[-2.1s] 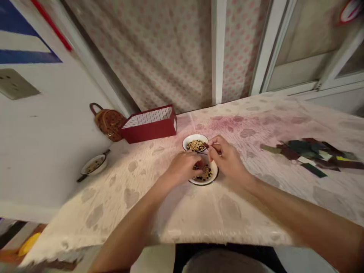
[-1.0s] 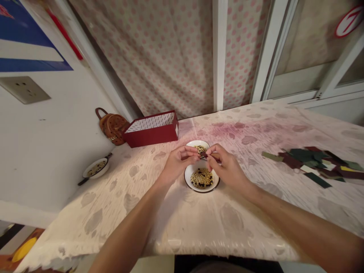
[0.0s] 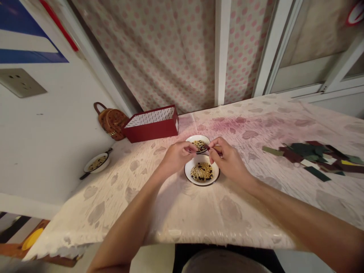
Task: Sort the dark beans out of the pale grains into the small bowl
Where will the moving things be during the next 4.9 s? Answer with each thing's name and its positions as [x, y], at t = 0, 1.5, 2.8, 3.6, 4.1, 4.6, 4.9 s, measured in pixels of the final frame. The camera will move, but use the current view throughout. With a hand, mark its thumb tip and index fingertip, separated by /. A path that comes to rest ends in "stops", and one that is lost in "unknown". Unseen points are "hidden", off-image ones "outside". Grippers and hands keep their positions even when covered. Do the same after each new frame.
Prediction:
left hand: [195, 154]/[197, 152] [201, 162]/[200, 163] [198, 165]/[203, 167] [202, 153]/[200, 148] [200, 149]/[197, 145] [194, 164]/[198, 167] [197, 169]/[201, 172]

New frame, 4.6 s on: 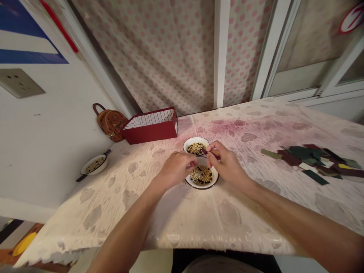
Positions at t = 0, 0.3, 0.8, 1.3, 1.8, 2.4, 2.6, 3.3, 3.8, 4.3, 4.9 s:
left hand: [193, 167]/[197, 170] [197, 171]/[201, 175] [202, 160]/[201, 159] [204, 157]/[201, 156] [192, 150]/[195, 146] [201, 172]/[204, 174] [203, 160]/[204, 155] [199, 150]/[196, 145] [198, 168]/[202, 169] [201, 164]/[203, 162] [203, 157]/[201, 151]

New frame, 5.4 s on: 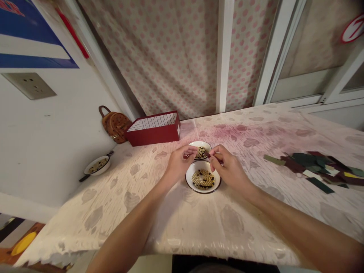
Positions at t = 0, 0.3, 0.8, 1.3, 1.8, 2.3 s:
left hand: [196, 155]/[199, 151] [205, 180]/[209, 176] [199, 172]/[206, 167] [204, 158]/[200, 151] stops

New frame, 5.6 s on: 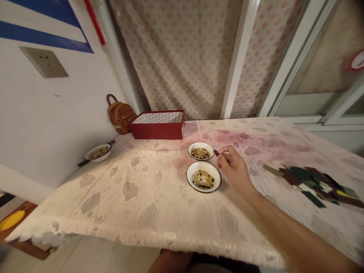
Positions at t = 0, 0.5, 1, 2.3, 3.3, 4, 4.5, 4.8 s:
small dark red strip: [216, 152] [215, 155] [207, 152] [211, 157] [207, 158] stops
right hand: [218, 156]/[219, 156] [217, 158]/[218, 157] [209, 155]/[210, 155] [215, 160]/[215, 159] [210, 162]/[210, 162] [210, 164]/[205, 162] stops

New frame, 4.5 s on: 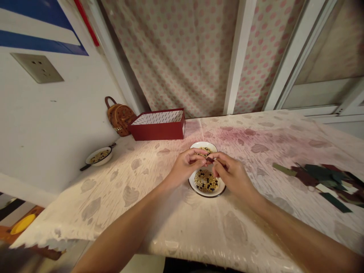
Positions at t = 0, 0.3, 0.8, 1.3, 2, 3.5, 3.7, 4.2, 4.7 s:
left hand: [210, 161]/[208, 154] [210, 162]/[208, 154] [210, 162]/[209, 156] [204, 154]/[204, 153] [209, 158]/[212, 150] [215, 163]/[217, 173] [224, 173]/[226, 168] [221, 172]/[225, 168] [224, 174]/[222, 170]
right hand: [215, 163]/[208, 161] [214, 163]/[208, 161] [213, 163]/[208, 161] [213, 164]/[207, 162] [213, 163]/[205, 157] [210, 176]/[206, 185] [208, 178]/[201, 182] [209, 181]/[193, 175] [208, 178]/[191, 175]

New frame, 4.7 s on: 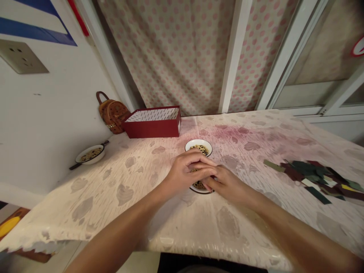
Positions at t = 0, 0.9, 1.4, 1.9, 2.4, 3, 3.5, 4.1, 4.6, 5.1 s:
left hand: [218, 171]/[217, 167] [202, 180]/[201, 176] [201, 172]/[204, 174] [204, 157]/[205, 156] [205, 155]/[206, 157] [199, 162]/[202, 166] [198, 173]/[200, 179] [202, 168]/[205, 170] [205, 156]/[202, 148] [204, 154]/[201, 148]
right hand: [203, 175]/[187, 172] [217, 154]/[208, 148] [215, 156]/[206, 150] [211, 160]/[202, 150] [211, 159]/[206, 152] [217, 155]/[212, 149] [215, 155]/[211, 149] [215, 157]/[210, 150] [211, 159]/[203, 152] [212, 159]/[202, 152]

